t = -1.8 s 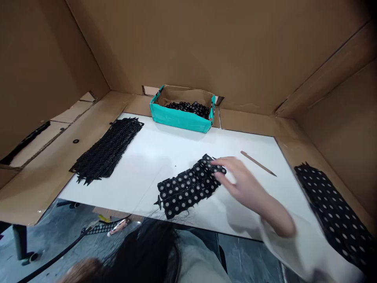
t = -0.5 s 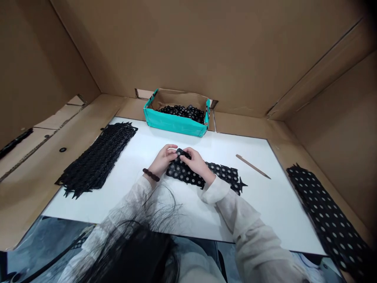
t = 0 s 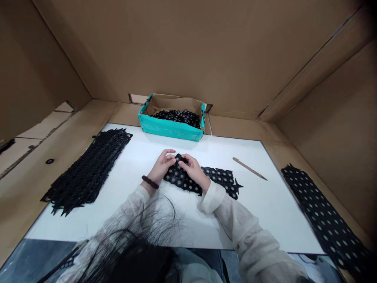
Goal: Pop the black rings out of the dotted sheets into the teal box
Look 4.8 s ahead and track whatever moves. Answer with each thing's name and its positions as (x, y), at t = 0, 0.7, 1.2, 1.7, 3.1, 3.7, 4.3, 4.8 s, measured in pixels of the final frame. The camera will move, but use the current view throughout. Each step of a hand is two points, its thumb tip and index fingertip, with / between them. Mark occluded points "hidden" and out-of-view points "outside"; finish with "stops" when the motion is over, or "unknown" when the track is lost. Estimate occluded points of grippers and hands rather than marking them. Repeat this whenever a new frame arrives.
black dotted rubber sheet: (199, 178) (201, 178) (200, 179) (203, 180) (197, 173) (205, 184) stops
left hand: (177, 160)/(175, 153) (174, 160)/(177, 159) (161, 154)/(167, 154) (176, 162)/(177, 161) (153, 149)/(156, 149) (181, 170)/(174, 169) (170, 161)/(172, 159) (162, 147)/(163, 142)
right hand: (177, 161)/(178, 160) (178, 162)/(177, 162) (178, 161)/(180, 160) (179, 157)/(182, 157) (175, 162)/(180, 160) (178, 167)/(182, 172) (179, 166)/(182, 169) (176, 168)/(180, 167)

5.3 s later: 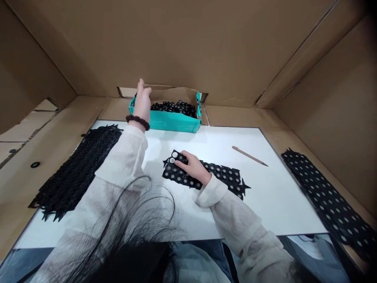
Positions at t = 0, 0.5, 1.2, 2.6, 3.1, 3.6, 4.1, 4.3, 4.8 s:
black dotted rubber sheet: (204, 173) (202, 174) (193, 173) (177, 188) (175, 190) (176, 190) (175, 189) (176, 191) (177, 192)
right hand: (175, 161)/(177, 160) (184, 161)/(180, 156) (186, 152)/(185, 146) (179, 161)/(180, 163) (175, 168)/(170, 166) (177, 162)/(176, 166) (183, 157)/(180, 155) (176, 164)/(174, 163) (179, 159)/(179, 162)

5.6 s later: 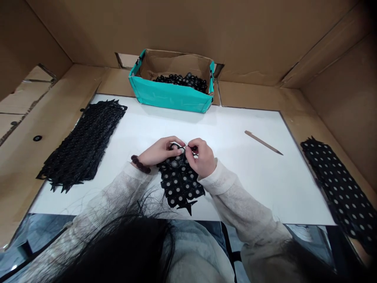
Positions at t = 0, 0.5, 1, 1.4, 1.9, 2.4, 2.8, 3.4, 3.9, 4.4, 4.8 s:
black dotted rubber sheet: (180, 175) (180, 172) (180, 173) (180, 174) (180, 172) (181, 171) (179, 167) stops
small black ring: hidden hidden hidden hidden hidden (203, 133) (205, 131) (208, 137) (208, 118) hidden hidden
left hand: (182, 150)/(184, 146) (182, 148)/(181, 133) (179, 153)/(183, 150) (179, 154)/(184, 153) (181, 152)/(187, 149) (182, 150)/(188, 146) (177, 140)/(179, 139) (172, 135)/(174, 130) (174, 135)/(175, 130) (175, 137)/(177, 133) (176, 142)/(181, 132)
right hand: (187, 148)/(183, 145) (188, 144)/(185, 144) (186, 144)/(180, 146) (184, 144)/(181, 149) (187, 139)/(187, 147) (206, 130)/(204, 135) (206, 128)/(204, 133) (206, 125)/(208, 133) (203, 117)/(208, 119) (199, 72)/(201, 74) (180, 134)/(175, 129)

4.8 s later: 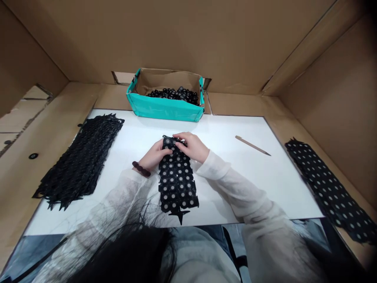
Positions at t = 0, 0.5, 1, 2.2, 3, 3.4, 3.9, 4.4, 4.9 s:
black dotted rubber sheet: (177, 173) (178, 179) (176, 178) (175, 182) (174, 181) (175, 182) (176, 181) (176, 181) (177, 170)
left hand: (174, 151)/(177, 141) (181, 157)/(182, 156) (180, 157)/(180, 158) (183, 155)/(181, 158) (184, 155)/(180, 158) (184, 155)/(180, 157) (185, 157)/(182, 156) (185, 156)/(179, 158) (175, 150)/(174, 147)
right hand: (176, 143)/(172, 138) (181, 153)/(179, 150) (184, 153)/(182, 150) (181, 156)/(179, 152) (182, 156)/(181, 152) (184, 154)/(180, 150) (183, 148)/(181, 150) (187, 143)/(186, 147) (212, 137)/(212, 136)

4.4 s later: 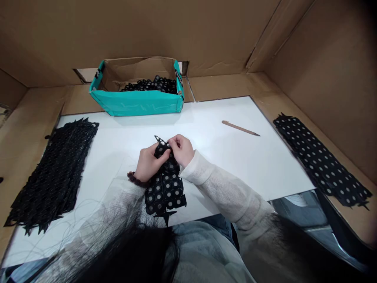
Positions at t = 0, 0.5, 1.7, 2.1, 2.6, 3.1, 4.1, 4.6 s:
black dotted rubber sheet: (164, 179) (164, 168) (164, 176) (165, 175) stops
small black ring: hidden hidden hidden (175, 138) (181, 133) (182, 132) (185, 131) hidden
left hand: (169, 151)/(164, 155) (157, 147)/(157, 143) (166, 151)/(167, 150) (165, 146)/(162, 149) (168, 153)/(166, 155) stops
right hand: (171, 137)/(171, 141) (198, 127)/(197, 125) (164, 150)/(164, 149) (173, 133)/(174, 140) (182, 129)/(180, 130) (162, 150)/(174, 153) (186, 119)/(183, 129) (167, 148)/(164, 147)

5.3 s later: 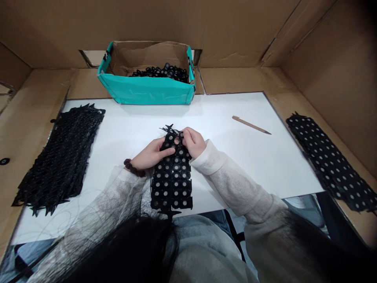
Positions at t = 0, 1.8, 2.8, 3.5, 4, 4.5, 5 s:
left hand: (178, 149)/(181, 143) (174, 140)/(178, 138) (175, 144)/(177, 145) (174, 145)/(176, 148) (174, 146)/(175, 151) (174, 146)/(174, 150) (176, 145)/(169, 150)

